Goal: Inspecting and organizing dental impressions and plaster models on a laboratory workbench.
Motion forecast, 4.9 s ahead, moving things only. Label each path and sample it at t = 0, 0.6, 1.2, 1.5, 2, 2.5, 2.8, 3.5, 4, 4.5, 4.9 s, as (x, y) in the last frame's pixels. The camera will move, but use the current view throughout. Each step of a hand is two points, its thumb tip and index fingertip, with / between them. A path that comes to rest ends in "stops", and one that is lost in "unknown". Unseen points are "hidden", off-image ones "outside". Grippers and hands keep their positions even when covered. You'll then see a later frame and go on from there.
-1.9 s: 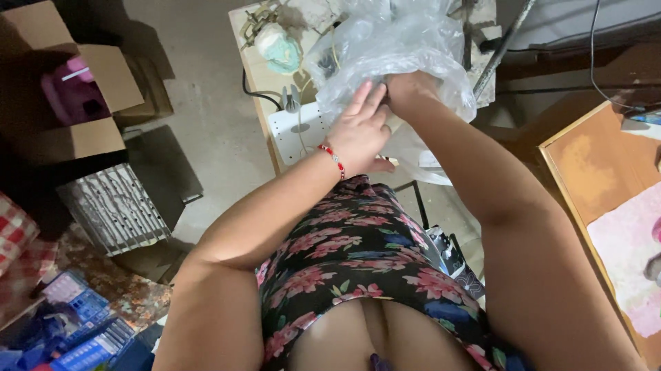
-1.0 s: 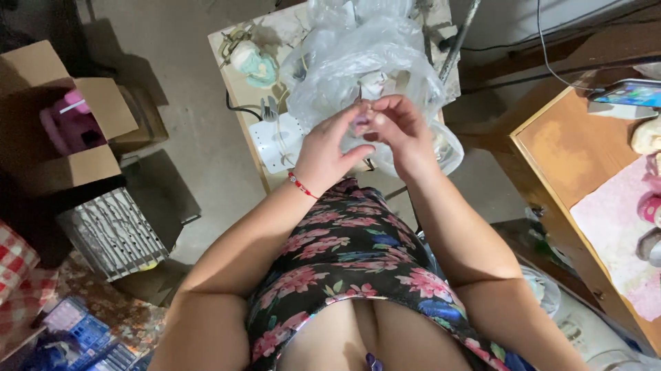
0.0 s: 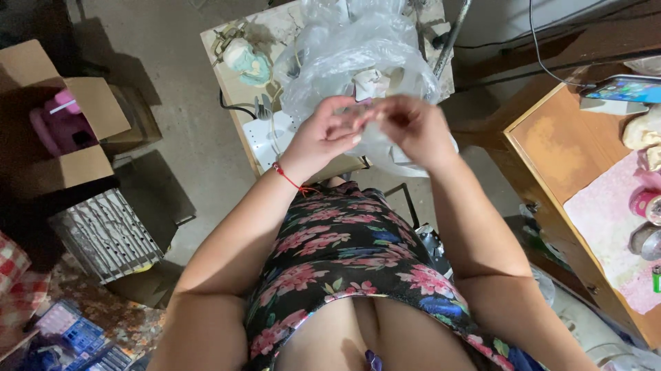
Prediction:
small pink denture piece: (368, 109) (358, 97) (387, 103) (387, 103) hidden hidden hidden hidden hidden hidden hidden
left hand: (356, 136)/(347, 97) (321, 146)/(314, 121) (320, 207)/(330, 197) (339, 246)/(352, 243) outside outside outside outside outside outside outside
right hand: (373, 120)/(373, 109) (374, 93)/(373, 87) (423, 274)/(423, 291) outside outside outside outside outside outside outside outside

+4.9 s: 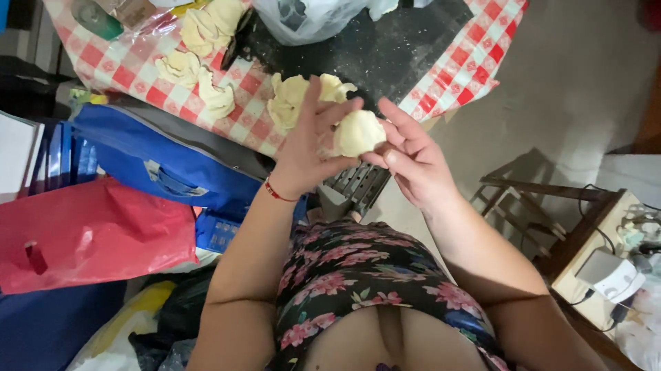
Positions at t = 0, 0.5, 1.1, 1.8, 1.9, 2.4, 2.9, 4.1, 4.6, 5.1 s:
round cream upper-jaw plaster model: (359, 133) (413, 155) (419, 157) (403, 162) (404, 163) (404, 165) (458, 176) outside outside outside
U-shaped cream lower-jaw plaster model: (284, 101) (284, 101) (284, 101) (268, 101) (267, 102) (256, 90) (408, 131) outside outside outside
left hand: (360, 159)/(309, 76) (415, 195)/(415, 116) (299, 148)/(291, 131) (255, 108)/(251, 94) (255, 108)/(251, 94) (249, 106)/(242, 86) (380, 128)/(379, 100) (647, 334)/(657, 324) outside (658, 293)/outside
right hand: (384, 157)/(383, 108) (420, 172)/(427, 128) (419, 172)/(422, 138) (403, 175)/(405, 141) (404, 176)/(406, 141) (405, 177)/(406, 144) (464, 205)/(477, 158) outside outside outside

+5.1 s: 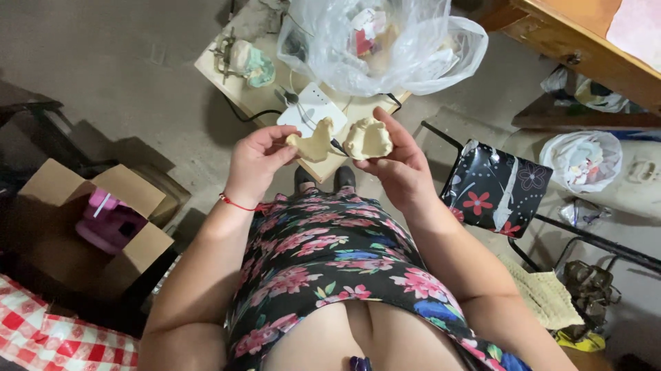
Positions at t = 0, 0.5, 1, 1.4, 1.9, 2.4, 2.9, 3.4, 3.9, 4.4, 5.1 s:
round cream upper-jaw plaster model: (368, 139) (403, 139) (435, 130) (432, 120) (424, 122) (412, 128) (418, 129) (418, 128) (418, 127) (407, 129) (377, 100)
U-shaped cream lower-jaw plaster model: (313, 144) (345, 145) (367, 147) (362, 146) (356, 148) (349, 150) (355, 149) (357, 146) (355, 147) (366, 139) (357, 107)
left hand: (299, 149)/(295, 129) (330, 153)/(326, 132) (353, 154)/(348, 135) (348, 154)/(342, 136) (344, 155)/(336, 138) (337, 157)/(330, 140) (341, 156)/(336, 139) (344, 153)/(336, 136) (342, 154)/(335, 137) (360, 150)/(358, 138) (361, 142)/(365, 120)
right hand: (379, 166)/(379, 115) (408, 162)/(403, 116) (440, 150)/(430, 109) (440, 140)/(428, 96) (434, 141)/(420, 96) (421, 143)/(406, 103) (425, 142)/(411, 105) (427, 142)/(411, 104) (426, 141)/(412, 102) (409, 133)/(404, 117) (385, 108)/(383, 85)

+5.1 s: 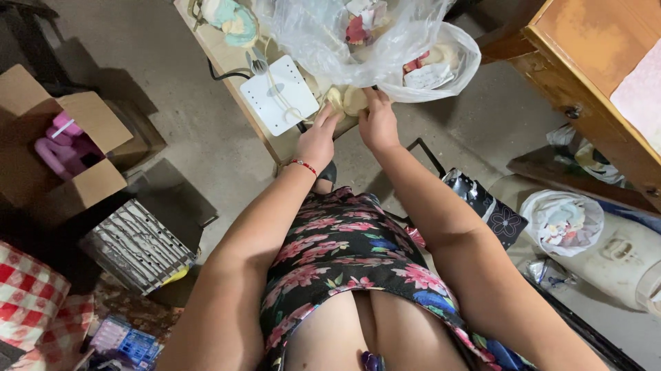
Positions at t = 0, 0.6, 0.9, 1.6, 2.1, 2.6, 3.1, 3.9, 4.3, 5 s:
left hand: (327, 138)/(338, 118) (317, 167)/(328, 159) (221, 218)/(219, 208) outside outside outside outside outside outside outside
right hand: (361, 110)/(365, 86) (362, 129)/(358, 117) (276, 174)/(275, 173) outside outside outside outside outside outside outside

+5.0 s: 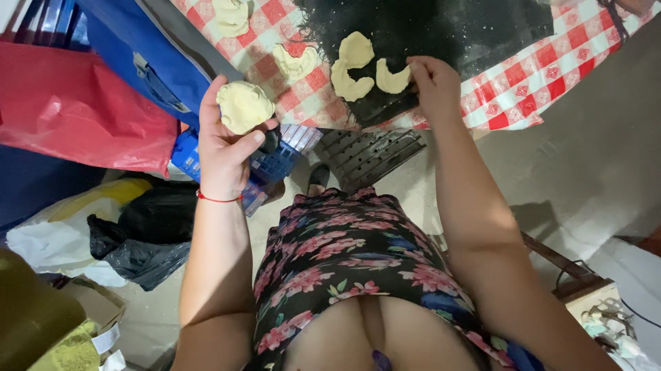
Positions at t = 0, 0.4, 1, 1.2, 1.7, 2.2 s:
round cream upper-jaw plaster model: (244, 106) (253, 124) (265, 151) (267, 153) (274, 161) (253, 155)
thin U-shaped cream plaster model: (393, 79) (392, 72) (361, 42) (370, 38) (348, 80) (360, 47)
small round cream plaster model: (355, 49) (355, 49) (354, 53) (366, 50) (339, 72) (340, 41)
U-shaped cream lower-jaw plaster model: (348, 86) (348, 86) (348, 86) (348, 86) (347, 100) (359, 69)
left hand: (264, 134)/(224, 81) (271, 149)/(235, 102) (283, 174)/(247, 129) (284, 176)/(248, 132) (292, 182)/(258, 141) (272, 177)/(237, 135)
right hand: (415, 64)/(407, 60) (416, 58)/(406, 57) (358, 49)/(366, 36) (369, 45)/(380, 32) (348, 88)/(350, 79) (354, 55)/(359, 36)

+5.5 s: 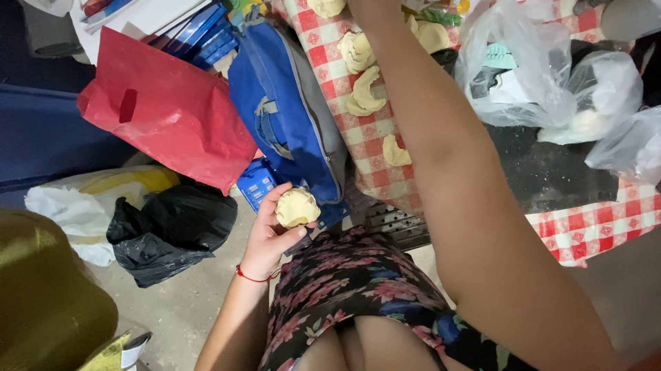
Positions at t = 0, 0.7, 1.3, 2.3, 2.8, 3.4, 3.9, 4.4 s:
round cream upper-jaw plaster model: (296, 207) (300, 211) (356, 239) outside outside outside outside outside
U-shaped cream lower-jaw plaster model: (395, 153) (395, 153) (424, 167) outside outside outside outside outside
left hand: (306, 233)/(288, 187) (307, 236)/(290, 190) (363, 269)/(348, 213) outside outside outside outside outside

